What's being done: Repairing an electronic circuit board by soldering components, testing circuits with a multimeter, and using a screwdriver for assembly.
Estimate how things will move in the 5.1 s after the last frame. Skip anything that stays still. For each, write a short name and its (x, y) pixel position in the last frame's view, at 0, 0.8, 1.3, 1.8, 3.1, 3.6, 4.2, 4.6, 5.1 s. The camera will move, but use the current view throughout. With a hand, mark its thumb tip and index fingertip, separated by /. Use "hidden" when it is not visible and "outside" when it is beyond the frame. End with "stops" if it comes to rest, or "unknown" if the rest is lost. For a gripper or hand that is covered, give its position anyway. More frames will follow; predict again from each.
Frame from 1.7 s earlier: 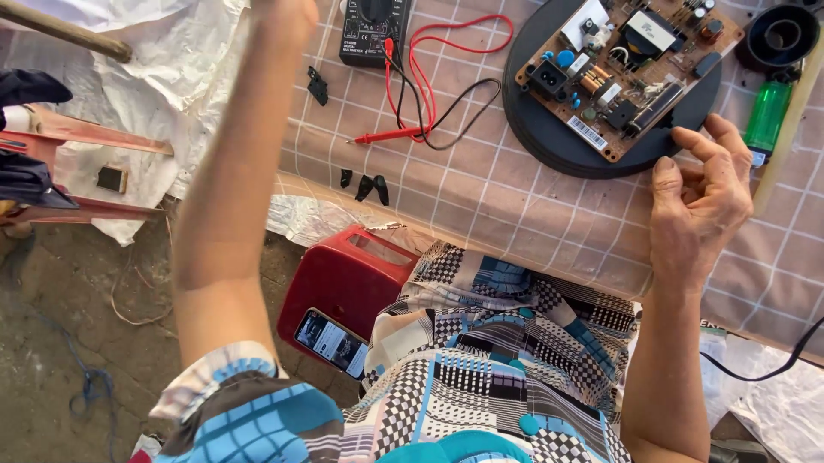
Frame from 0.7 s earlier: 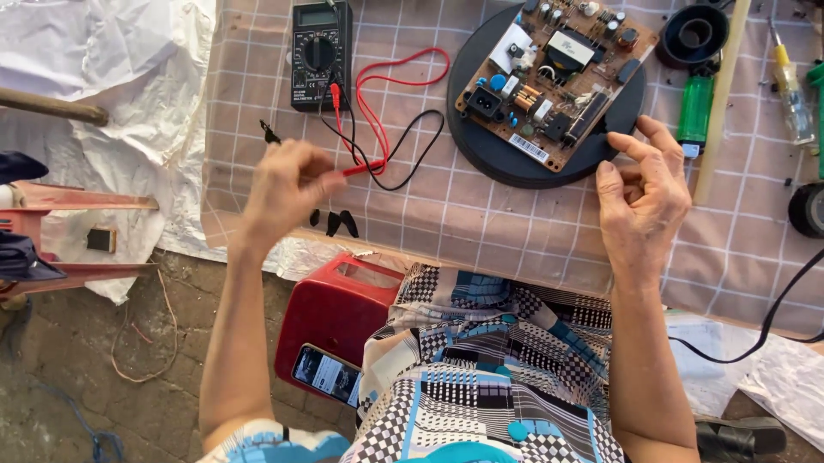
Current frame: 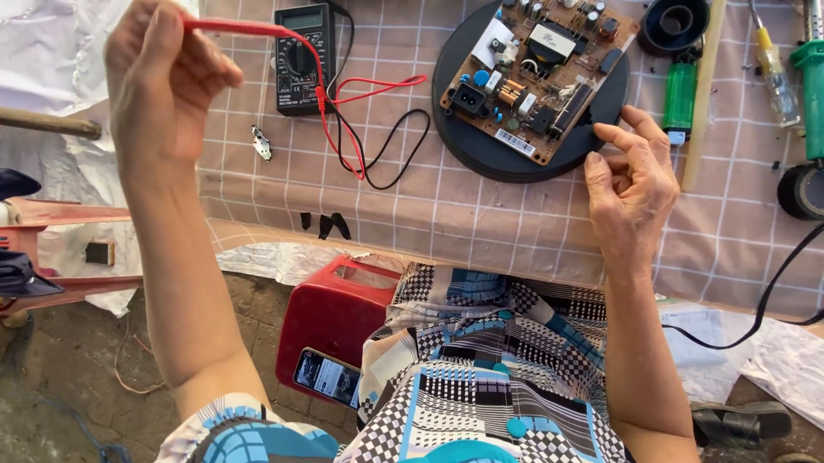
red multimeter probe: (232, 26) (275, 8) stops
small black round cover with pegs: hidden hidden hidden hidden hidden hidden (675, 65) (664, 77) (643, 91)
left hand: (177, 17)/(193, 32) (472, 99)/(463, 80) (518, 133)/(494, 88) (460, 91)/(451, 64) (448, 115)/(443, 92) (446, 115)/(442, 94) (450, 85)/(437, 59) (457, 73)/(443, 58) (481, 80)/(475, 65)
right hand: (594, 156)/(598, 130) (606, 153)/(612, 124) (621, 149)/(632, 115) (704, 95)/(730, 50) outside outside (684, 25)/(688, 22) (669, 54)/(671, 51) (650, 69)/(654, 66)

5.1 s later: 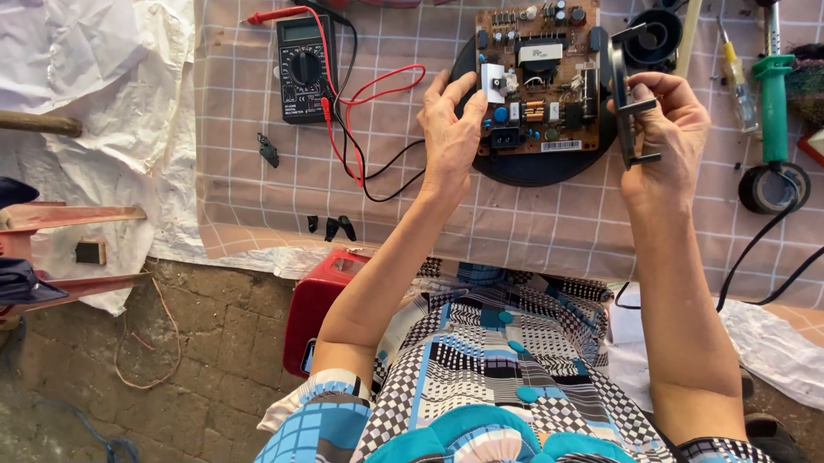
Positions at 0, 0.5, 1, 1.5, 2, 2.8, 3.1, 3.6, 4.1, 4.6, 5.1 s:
brown circuit board: (538, 80) (538, 80) (538, 80) (538, 80) (541, 78) (525, 97) (519, 93) (527, 86) (534, 88) stops
small black round cover with pegs: (626, 98) (536, 170) (332, 87) stops
yellow clear-handled screwdriver: (735, 72) (735, 72) (735, 72) (735, 72) (735, 72) (735, 72) (736, 69) (771, 76) (592, 126) (587, 121) (580, 121)
left hand: (482, 93)/(474, 75) (519, 161)/(508, 120) (305, 71)/(293, 50) (318, 64)/(311, 47) (478, 105)/(464, 73) (485, 81)/(473, 86) (482, 79)/(489, 74) (483, 63)/(489, 63) (489, 63)/(499, 65) stops
right hand: (632, 84)/(635, 81) (600, 128)/(602, 126) (696, 149)/(685, 145) (701, 158)/(691, 152) (603, 131)/(614, 97) (670, 127)/(664, 107) (733, 104)/(762, 91) (775, 101)/(776, 104) (613, 132)/(623, 120) (602, 124)/(613, 115) (592, 125)/(606, 115)

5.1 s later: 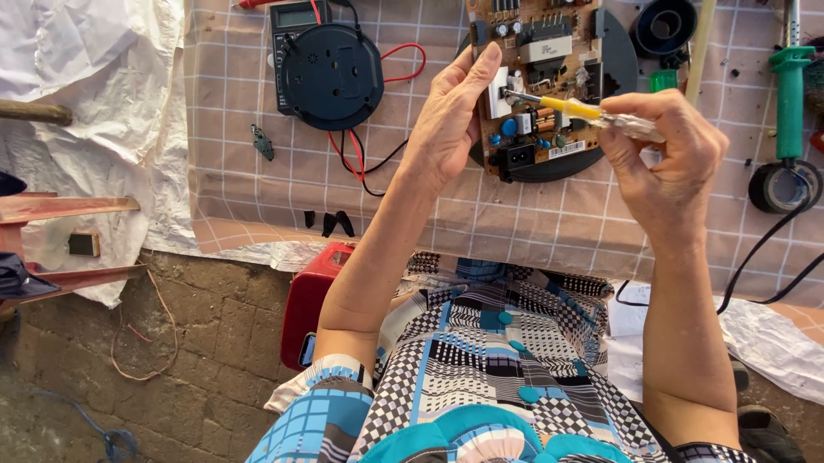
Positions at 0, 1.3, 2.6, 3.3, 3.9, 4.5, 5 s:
yellow clear-handled screwdriver: (587, 113) (748, 118) hidden hidden outside stops
long pale glue stick: (699, 54) (699, 54) (699, 54) (699, 54) (710, 90) (729, 110) (750, 114)
small red-and-clear screwdriver: hidden hidden hidden (702, 86) (720, 83) (740, 80) (740, 80)
left hand: (495, 50)/(509, 52) (499, 53)/(488, 22) (624, 137)/(642, 103) (636, 153)/(659, 154) (624, 142)/(651, 149) stops
right hand: (601, 117)/(616, 108) (765, 67)/(755, 64) (758, 99)/(751, 102) (710, 84)/(716, 88) (667, 143)/(709, 111) (682, 178)/(716, 155) outside

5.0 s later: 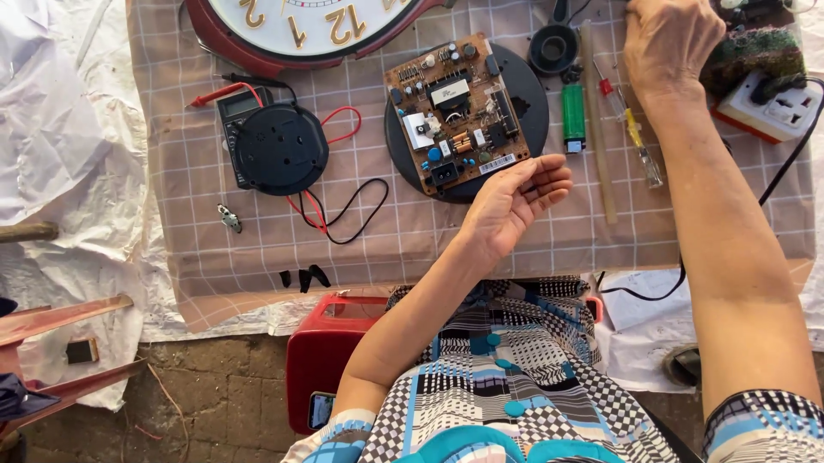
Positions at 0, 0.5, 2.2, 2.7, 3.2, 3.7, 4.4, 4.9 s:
long pale glue stick: (597, 123) (597, 123) (597, 123) (597, 123) (597, 123) (597, 123) (597, 123) (628, 99)
bunch of small screws and wire bits: hidden hidden hidden (564, 178) (539, 181) (539, 184) (519, 188) (512, 186)
left hand: (535, 161)/(560, 161) (535, 158)/(561, 159) (534, 155)/(561, 160) (560, 168)/(560, 178) (541, 156)/(549, 165) (538, 161)/(546, 167) (517, 163)/(526, 170) (509, 162)/(520, 168)
right hand: (636, 7)/(636, 9) (651, 36)/(640, 48) (686, 23)/(683, 38) (562, 179)/(574, 177) (613, 55)/(611, 58) (567, 170)/(579, 163) (632, 86)/(665, 86) (611, 114)/(639, 107)

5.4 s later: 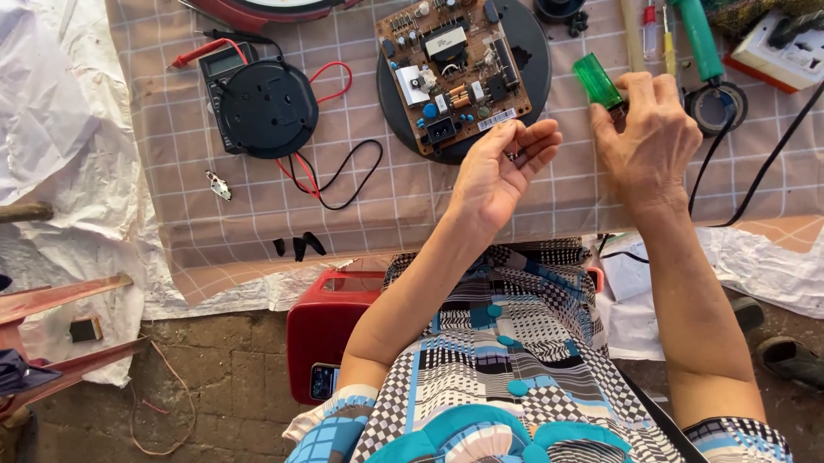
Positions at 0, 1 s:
green lighter: (600, 85) (654, 105)
left hand: (514, 126)/(525, 132) (585, 56)/(599, 63)
right hand: (595, 105)/(620, 91) (658, 117)/(668, 95)

